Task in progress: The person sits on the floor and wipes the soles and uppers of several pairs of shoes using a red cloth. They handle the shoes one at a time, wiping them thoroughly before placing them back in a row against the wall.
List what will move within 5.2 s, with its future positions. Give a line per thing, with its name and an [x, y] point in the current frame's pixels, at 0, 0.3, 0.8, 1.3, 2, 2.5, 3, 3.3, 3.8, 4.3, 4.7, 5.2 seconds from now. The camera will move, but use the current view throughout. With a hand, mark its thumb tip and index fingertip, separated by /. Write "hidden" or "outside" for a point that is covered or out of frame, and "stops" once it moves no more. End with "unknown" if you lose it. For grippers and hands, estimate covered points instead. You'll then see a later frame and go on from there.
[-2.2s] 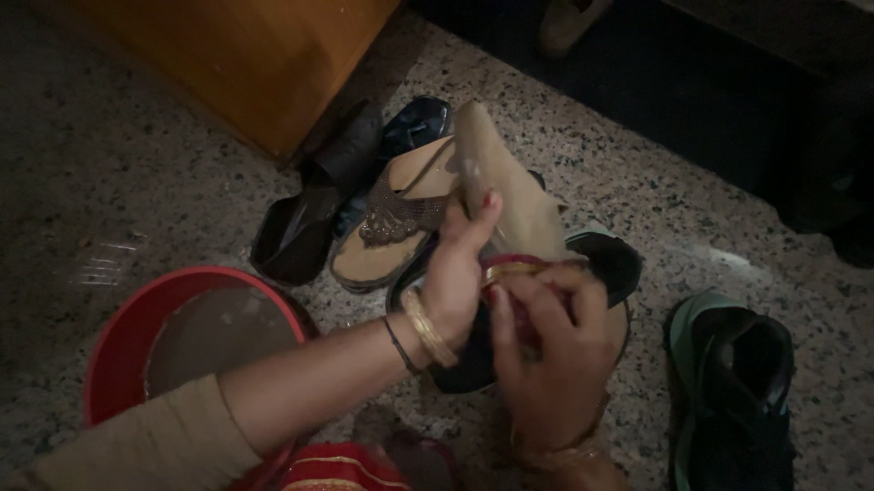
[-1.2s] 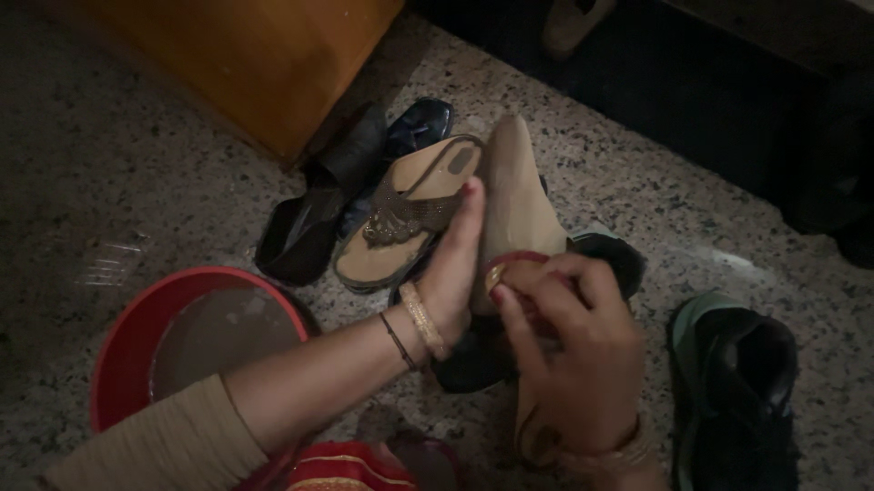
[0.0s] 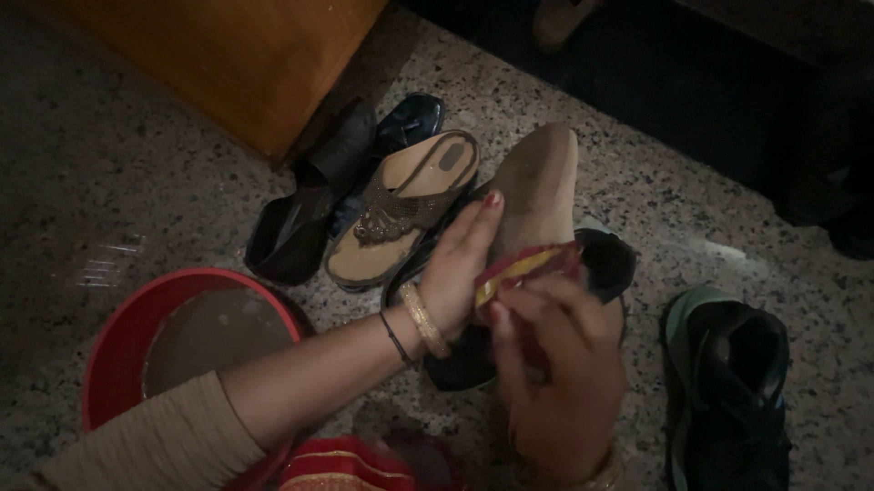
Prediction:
beige slip-on shoe with orange tag: [533, 218] [550, 226] [539, 267] [523, 267] [512, 215] [518, 205] [524, 208] [525, 241] [522, 236] [522, 226] [517, 246] [506, 241]
red cloth with yellow trim: [526, 277] [540, 271] [589, 247] [574, 244] [529, 277] [560, 300] [522, 291] [595, 247] [589, 218] [535, 274] [610, 224] [565, 258]
left hand: [487, 194]/[523, 212] [503, 211]/[532, 224] [512, 233]/[521, 232] [506, 227]/[526, 229] [470, 183]/[535, 204] [468, 194]/[531, 195] [474, 205]/[542, 221] [481, 224]/[533, 223] [475, 231]/[516, 234] [475, 214]/[523, 224] [470, 235]/[504, 237] [472, 220]/[512, 229]
right hand: [500, 317]/[510, 293] [512, 293]/[523, 271] [605, 166]/[606, 158] [562, 248]/[562, 232] [491, 324]/[491, 304] [563, 302]/[578, 291] [500, 324]/[513, 316] [594, 245]/[601, 235] [580, 246]/[579, 216] [528, 304]/[529, 272] [631, 215]/[631, 183] [560, 269]/[570, 230]

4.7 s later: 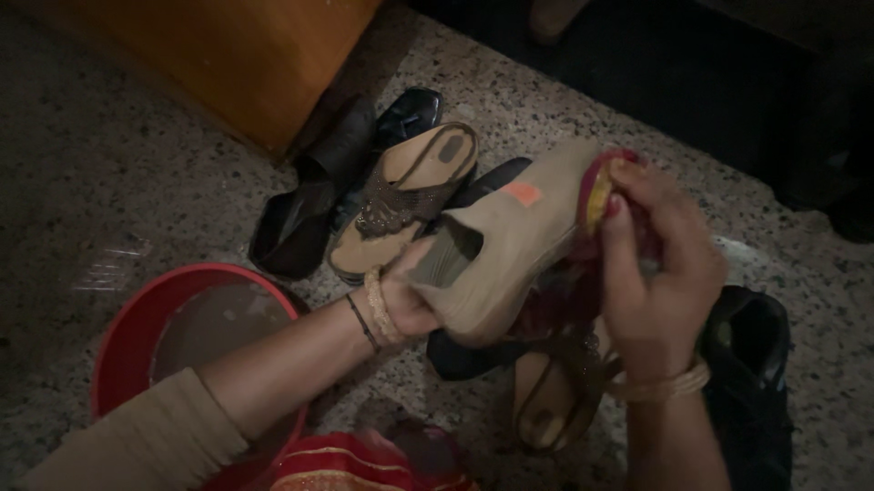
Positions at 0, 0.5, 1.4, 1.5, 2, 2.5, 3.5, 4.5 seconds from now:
beige slip-on shoe with orange tag: [512, 243] [501, 238] [531, 258] [528, 258] [514, 271] [527, 272] [523, 281] [530, 276]
red cloth with yellow trim: [601, 218] [558, 253] [626, 223] [587, 229] [542, 263] [595, 230] [579, 235] [593, 253]
left hand: [465, 232]/[500, 234] [467, 218]/[507, 226] [495, 229]/[523, 204] [498, 228]/[524, 200] [502, 242]/[533, 222] [509, 271]/[516, 221] [496, 223]/[533, 220] [504, 236]/[523, 226]
right hand: [621, 208]/[620, 177] [552, 264]/[562, 225] [620, 214]/[624, 209] [589, 237]/[586, 236] [544, 267]/[545, 244] [607, 209]/[599, 201] [594, 206]/[595, 190] [608, 203]/[609, 191]

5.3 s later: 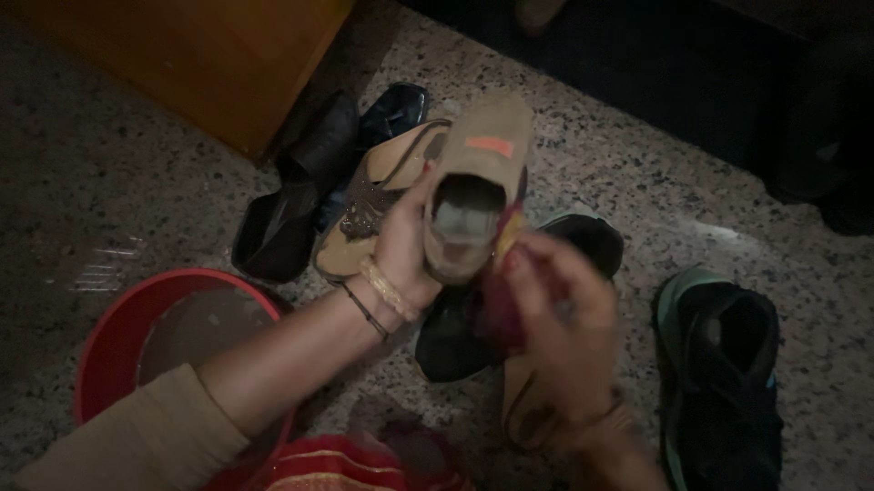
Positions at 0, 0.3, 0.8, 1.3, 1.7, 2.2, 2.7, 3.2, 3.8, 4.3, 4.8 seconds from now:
beige slip-on shoe with orange tag: [478, 185] [496, 211] [493, 227] [486, 196] [511, 223] [483, 203] [479, 186] [505, 244] [470, 179] [486, 232] [489, 222]
red cloth with yellow trim: [505, 280] [521, 266] [553, 212] [504, 271] [574, 238] [499, 277] [573, 240] [607, 172] [476, 258] [579, 175] [547, 205]
left hand: [430, 161]/[484, 167] [455, 183]/[515, 197] [457, 197]/[504, 208] [447, 180]/[501, 187] [471, 198]/[518, 225] [448, 187]/[495, 198] [439, 169]/[486, 174] [472, 219]/[513, 229] [424, 174]/[482, 186] [465, 209]/[508, 213] [464, 196]/[502, 199]
right hand: [517, 259]/[513, 234] [527, 259]/[535, 240] [554, 208]/[554, 189] [500, 278]/[508, 250] [596, 209]/[597, 203] [500, 284]/[501, 271] [643, 257]/[603, 178] [588, 173]/[644, 112] [455, 328]/[464, 275] [574, 203]/[603, 143] [540, 232]/[558, 181]

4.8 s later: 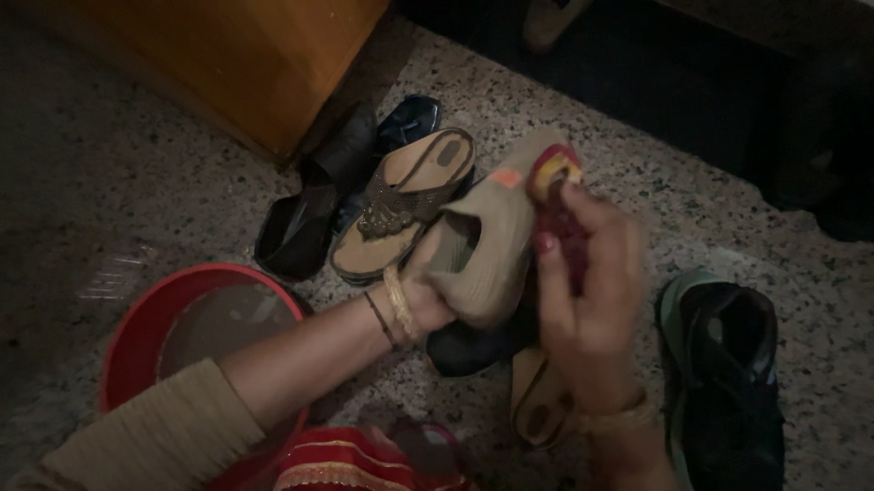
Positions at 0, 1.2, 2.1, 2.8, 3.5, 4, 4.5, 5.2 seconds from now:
beige slip-on shoe with orange tag: [497, 229] [519, 227] [497, 176] [520, 200] [531, 140] [548, 163] [547, 186] [541, 219]
red cloth with yellow trim: [557, 211] [634, 173] [559, 173] [622, 157] [638, 126] [648, 113] [625, 205] [624, 114]
left hand: [473, 204]/[510, 208] [483, 201]/[519, 176] [446, 161]/[479, 148] [475, 185]/[501, 136] [473, 105]/[519, 109] [492, 147]/[530, 97] [495, 194]/[513, 150] [496, 208]/[521, 175]
right hand: [550, 237]/[569, 189] [617, 175]/[656, 141] [547, 165]/[557, 101] [615, 146]/[624, 74] [614, 123]/[640, 33] [630, 150]/[651, 60] [612, 258]/[628, 173] [633, 120]/[637, 55]

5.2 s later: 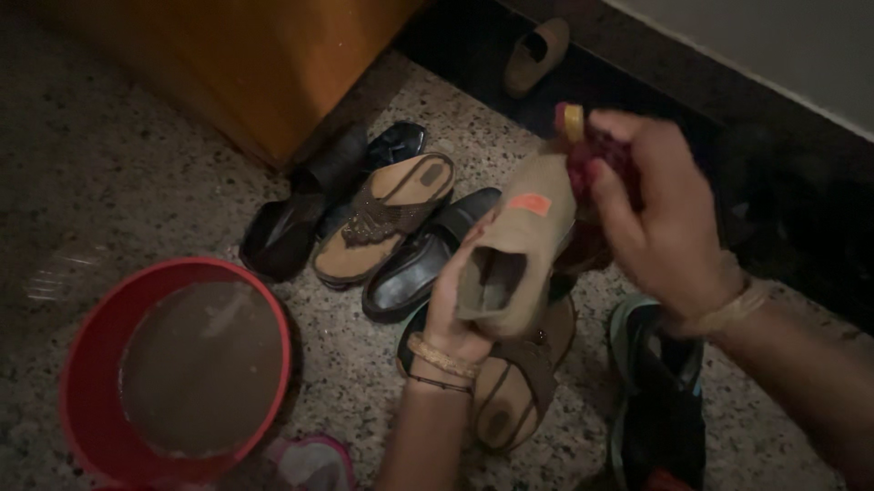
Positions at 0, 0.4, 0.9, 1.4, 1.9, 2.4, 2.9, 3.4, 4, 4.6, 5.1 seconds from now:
beige slip-on shoe with orange tag: [516, 245] [511, 245] [547, 262] [546, 219] [555, 203] [548, 267] [553, 221] [554, 285] [569, 226] [556, 290] [559, 310]
red cloth with yellow trim: [590, 164] [560, 256] [601, 171] [525, 282] [497, 241] [597, 224] [511, 268] [565, 215] [515, 278] [572, 221] [553, 227]
left hand: [477, 231]/[502, 205] [457, 237]/[489, 201] [511, 239]/[527, 199] [493, 244]/[507, 213] [477, 243]/[504, 225] [505, 244]/[529, 227] [455, 234]/[502, 240] [476, 239]/[532, 238] [457, 243]/[519, 240] [473, 234]/[542, 247] [460, 245]/[528, 242]
right hand: [597, 170]/[603, 119] [563, 279]/[548, 237] [579, 205]/[606, 129] [543, 353]/[517, 313] [510, 329]/[483, 284] [580, 176]/[582, 129] [499, 356]/[483, 311] [540, 229]/[541, 172] [521, 358]/[500, 307] [545, 230]/[552, 183] [530, 277]/[530, 234]

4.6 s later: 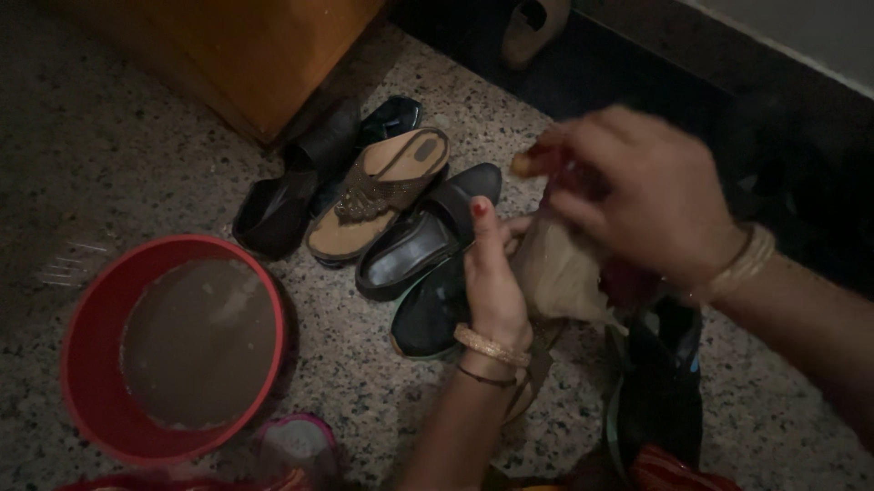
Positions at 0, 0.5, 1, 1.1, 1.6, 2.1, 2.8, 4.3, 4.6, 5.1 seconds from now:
beige slip-on shoe with orange tag: [560, 259] [564, 280] [565, 263] [561, 277] [558, 278] [565, 178] [571, 192] [566, 195] [567, 190] [541, 233]
red cloth with yellow trim: [574, 184] [554, 191] [530, 215] [545, 209] [560, 176] [514, 217] [512, 244] [527, 232] [504, 243] [594, 187]
left hand: [471, 204]/[544, 216] [458, 217]/[530, 212] [462, 210]/[521, 198] [466, 208]/[501, 200] [467, 209]/[535, 216] [451, 209]/[510, 208] [459, 215]/[517, 217] [463, 215]/[507, 207] [447, 215]/[506, 207] [487, 209]/[524, 203]
right hand: [546, 196]/[552, 145] [531, 245]/[530, 199] [521, 265]/[513, 207] [535, 238]/[532, 181] [547, 248]/[542, 193] [509, 272]/[506, 233] [504, 314]/[484, 266] [562, 271]/[519, 238] [552, 283]/[497, 273] [615, 159]/[576, 107]

